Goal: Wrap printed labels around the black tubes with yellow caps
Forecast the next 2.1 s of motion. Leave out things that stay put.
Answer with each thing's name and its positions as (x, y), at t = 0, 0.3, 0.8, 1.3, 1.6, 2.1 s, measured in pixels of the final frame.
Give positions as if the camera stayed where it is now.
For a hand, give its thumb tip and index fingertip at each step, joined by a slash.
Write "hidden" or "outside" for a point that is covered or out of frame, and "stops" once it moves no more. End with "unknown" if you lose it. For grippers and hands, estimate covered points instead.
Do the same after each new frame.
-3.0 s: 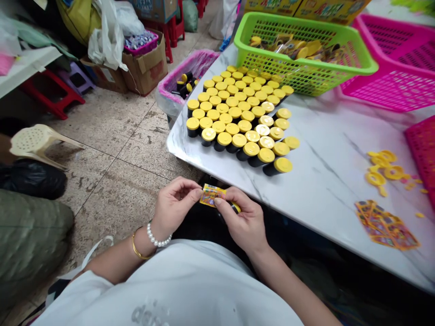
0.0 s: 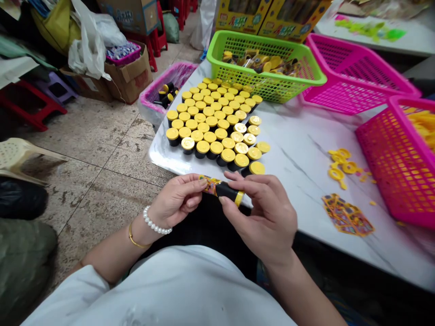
black tube with yellow cap: (229, 193) (228, 190) (228, 201) (211, 222) hidden hidden
yellow printed label: (210, 186) (209, 186) (210, 192) (203, 197) (195, 208) (198, 213)
left hand: (211, 182)/(206, 187) (211, 182)/(206, 187) (212, 187)/(205, 191) (201, 196)/(199, 198) (197, 210)/(194, 210) (199, 208)/(196, 211)
right hand: (225, 199)/(229, 188) (225, 192)/(230, 184) (226, 203)/(226, 196) (208, 219)/(205, 207) (198, 229)/(197, 220) (201, 225)/(201, 218)

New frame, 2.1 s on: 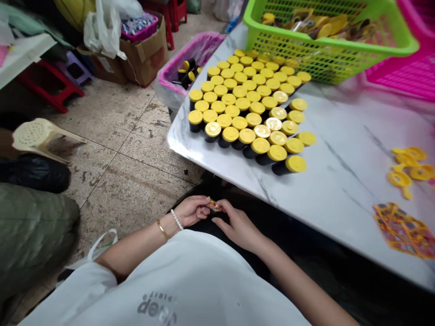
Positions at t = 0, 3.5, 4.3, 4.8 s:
yellow printed label: (213, 206) (210, 203) (307, 307) (339, 305)
left hand: (215, 201)/(210, 203) (211, 203)/(211, 201) outside/(293, 295) outside/(316, 283)

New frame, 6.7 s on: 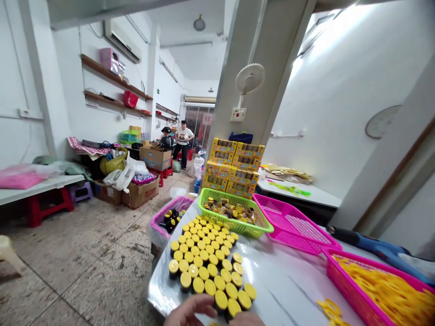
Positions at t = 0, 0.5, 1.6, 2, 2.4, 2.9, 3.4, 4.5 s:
yellow printed label: (214, 318) outside outside outside (223, 324) hidden hidden hidden

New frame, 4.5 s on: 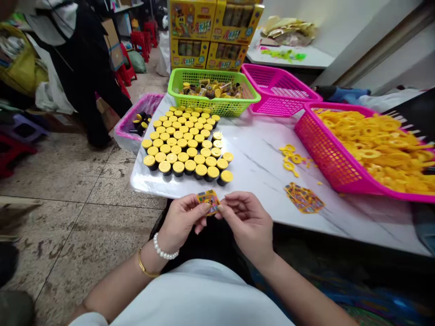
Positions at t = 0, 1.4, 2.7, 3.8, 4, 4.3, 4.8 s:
black tube with yellow cap: (225, 177) (225, 177) (212, 203) (194, 213) stops
yellow printed label: (207, 202) (186, 216) (193, 205) (182, 212) stops
left hand: (212, 202)/(209, 207) (176, 219)/(183, 215) (193, 202)/(188, 205) (193, 218)/(191, 206) (196, 222)/(193, 206) (187, 217)/(187, 204) (190, 217)/(187, 210)
right hand: (221, 203)/(227, 198) (192, 209)/(199, 228) (213, 207)/(211, 195) (197, 221)/(193, 214) (199, 220)/(189, 215) (200, 217)/(192, 210) (189, 219)/(189, 210)

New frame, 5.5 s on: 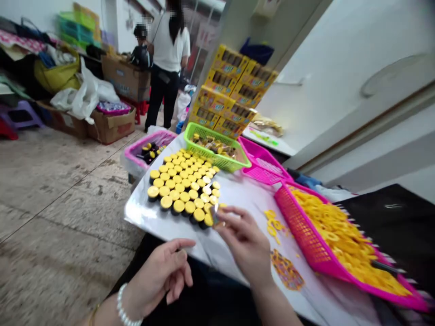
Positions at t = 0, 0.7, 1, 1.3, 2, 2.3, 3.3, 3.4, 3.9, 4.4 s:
black tube with yellow cap: (217, 214) (237, 149) stops
yellow printed label: (242, 240) (242, 238) (231, 242) (224, 231) (191, 259) (183, 251) (176, 251) (177, 249) (174, 249) (175, 246)
left hand: (193, 240)/(199, 241) (205, 258)/(202, 263) (226, 262)/(217, 253) (210, 242)/(201, 237) (193, 246)/(186, 254) (175, 244)/(170, 245) (170, 248)/(162, 231) (169, 248)/(162, 237) (165, 252)/(168, 243) (165, 250)/(168, 242)
right hand: (216, 231)/(215, 219) (246, 239)/(245, 241) (238, 242)/(233, 240) (228, 230)/(225, 227) (195, 256)/(199, 227) (184, 249)/(185, 267) (181, 252)/(179, 266) (182, 251)/(181, 267) (180, 248)/(179, 265) (180, 246)/(179, 262)

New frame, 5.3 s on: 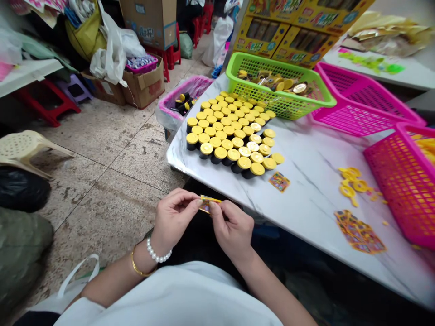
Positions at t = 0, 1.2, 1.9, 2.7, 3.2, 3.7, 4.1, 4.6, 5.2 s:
black tube with yellow cap: (255, 170) (245, 198) (243, 199) (240, 198) (233, 203) (260, 209) (235, 205) stops
yellow printed label: (209, 204) (221, 195) (219, 194) (221, 196) (216, 196) (213, 194) (216, 198) (214, 201) (211, 199)
left hand: (201, 200)/(203, 202) (222, 189)/(213, 192) (220, 187)/(214, 191) (222, 191)/(216, 196) (216, 189)/(212, 195) (213, 192)/(210, 195) (217, 194)/(213, 199) (215, 197)/(214, 199) (207, 197)/(207, 199)
right hand: (213, 204)/(215, 222) (250, 202)/(249, 190) (246, 197)/(242, 192) (239, 198)/(240, 193) (230, 211)/(235, 198) (267, 211)/(256, 197) (237, 199)/(233, 197) (235, 198)/(233, 197) (230, 208)/(236, 198)

